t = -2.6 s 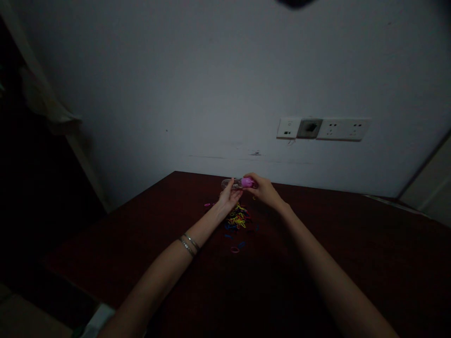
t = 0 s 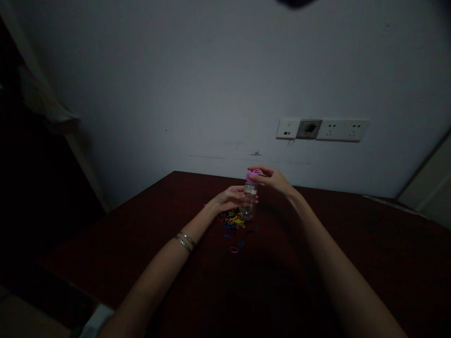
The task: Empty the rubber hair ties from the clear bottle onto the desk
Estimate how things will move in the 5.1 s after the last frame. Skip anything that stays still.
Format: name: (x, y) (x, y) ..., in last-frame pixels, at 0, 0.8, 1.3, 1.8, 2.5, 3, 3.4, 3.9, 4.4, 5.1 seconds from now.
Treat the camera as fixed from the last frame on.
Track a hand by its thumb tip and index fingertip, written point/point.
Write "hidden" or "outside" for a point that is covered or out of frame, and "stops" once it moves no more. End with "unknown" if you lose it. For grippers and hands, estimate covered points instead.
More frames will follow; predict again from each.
clear bottle with pink cap: (249, 195) (242, 184) (238, 186) (239, 186) (236, 188) (238, 186) (237, 185) (235, 184) (232, 187) (234, 184)
left hand: (244, 198)/(254, 191) (242, 189)/(245, 180) (238, 178)/(241, 175) (239, 178)/(240, 173) (236, 174)/(236, 172) (236, 176)/(238, 175) (237, 176)/(238, 176) (234, 175)/(236, 176) (229, 177)/(236, 176) (228, 174)/(231, 167)
right hand: (251, 178)/(247, 170) (245, 193)/(244, 187) (239, 200)/(237, 192) (237, 200)/(238, 191) (235, 203)/(238, 194) (236, 199)/(238, 190) (234, 198)/(239, 191) (233, 196)/(237, 189) unknown

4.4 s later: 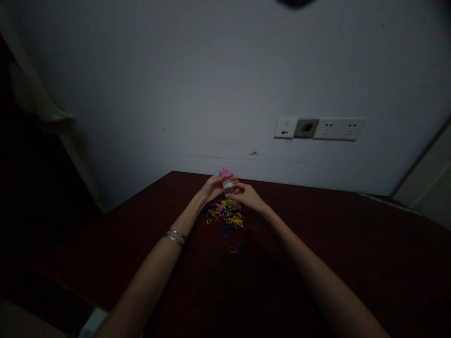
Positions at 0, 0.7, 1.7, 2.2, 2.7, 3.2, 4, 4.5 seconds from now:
clear bottle with pink cap: (229, 187) (231, 183) (232, 184) (232, 184) (232, 185) (233, 186) (247, 176) (243, 179)
left hand: (226, 176)/(232, 176) (224, 174)/(227, 167) (226, 171)/(226, 165) (227, 174)/(227, 167) (228, 176)/(228, 169) (230, 177)/(230, 170) (206, 179)/(207, 179) (200, 184)/(203, 183)

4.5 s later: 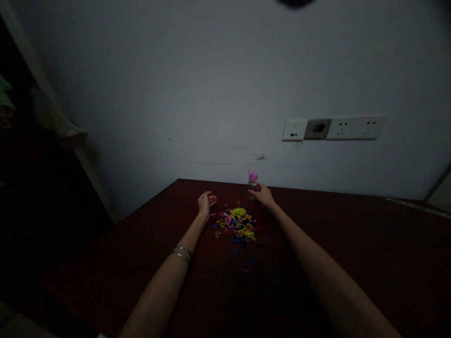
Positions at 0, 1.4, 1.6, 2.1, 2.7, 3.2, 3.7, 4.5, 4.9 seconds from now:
clear bottle with pink cap: (252, 186) (234, 186) stops
left hand: (208, 193)/(211, 192) (212, 194)/(214, 193) (217, 195)/(219, 194) (233, 207)/(237, 202) (235, 224)/(236, 219) (227, 215)/(228, 216) (229, 197)/(225, 205) (232, 212)/(234, 207) (226, 236)/(237, 222)
right hand: (250, 191)/(252, 187) (237, 196)/(243, 183) (243, 197)/(246, 189) (233, 237)/(234, 211) (237, 229)/(232, 216) (243, 212)/(240, 210) (241, 200)/(240, 205) (242, 204)/(242, 211) (238, 243)/(234, 224)

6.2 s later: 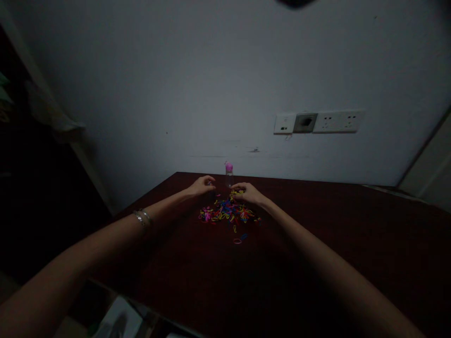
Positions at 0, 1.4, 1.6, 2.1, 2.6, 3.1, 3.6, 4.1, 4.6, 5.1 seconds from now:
left hand: (216, 189)/(216, 183) (212, 179)/(211, 184) (210, 180)/(209, 182) (219, 189)/(221, 183) (226, 220)/(233, 204) (225, 205)/(228, 204) (208, 181)/(207, 186) (215, 204)/(223, 193) (216, 217)/(222, 210) (218, 203)/(219, 202)
right hand: (233, 198)/(230, 191) (247, 177)/(250, 188) (249, 176)/(250, 181) (241, 188)/(239, 177) (245, 219)/(236, 211) (241, 202)/(238, 200) (241, 183)/(243, 189) (230, 216)/(229, 194) (230, 219)/(229, 214) (235, 199)/(234, 200)

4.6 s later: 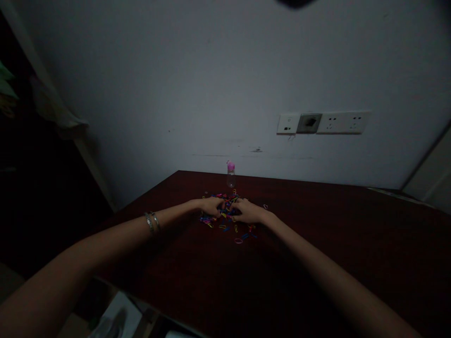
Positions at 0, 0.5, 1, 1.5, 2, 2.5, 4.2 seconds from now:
left hand: (218, 217)/(224, 210) (220, 202)/(220, 201) (210, 192)/(215, 189) (216, 197)/(217, 200) (223, 203)/(227, 201) (251, 236)/(259, 226) (223, 205)/(224, 200)
right hand: (232, 219)/(231, 213) (237, 199)/(236, 200) (235, 189)/(233, 189) (264, 198)/(262, 197) (235, 197)/(232, 199) (254, 210)/(257, 213) (250, 216)/(252, 212)

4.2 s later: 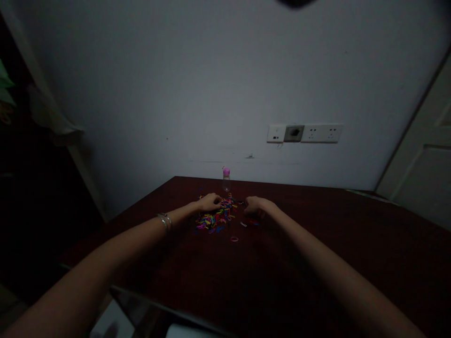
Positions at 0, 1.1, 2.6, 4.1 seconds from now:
left hand: (220, 207)/(221, 203) (202, 200)/(198, 204) (224, 205)/(224, 202) (217, 190)/(216, 193)
right hand: (245, 216)/(247, 213) (228, 202)/(225, 199) (257, 206)/(253, 203) (267, 211)/(263, 211)

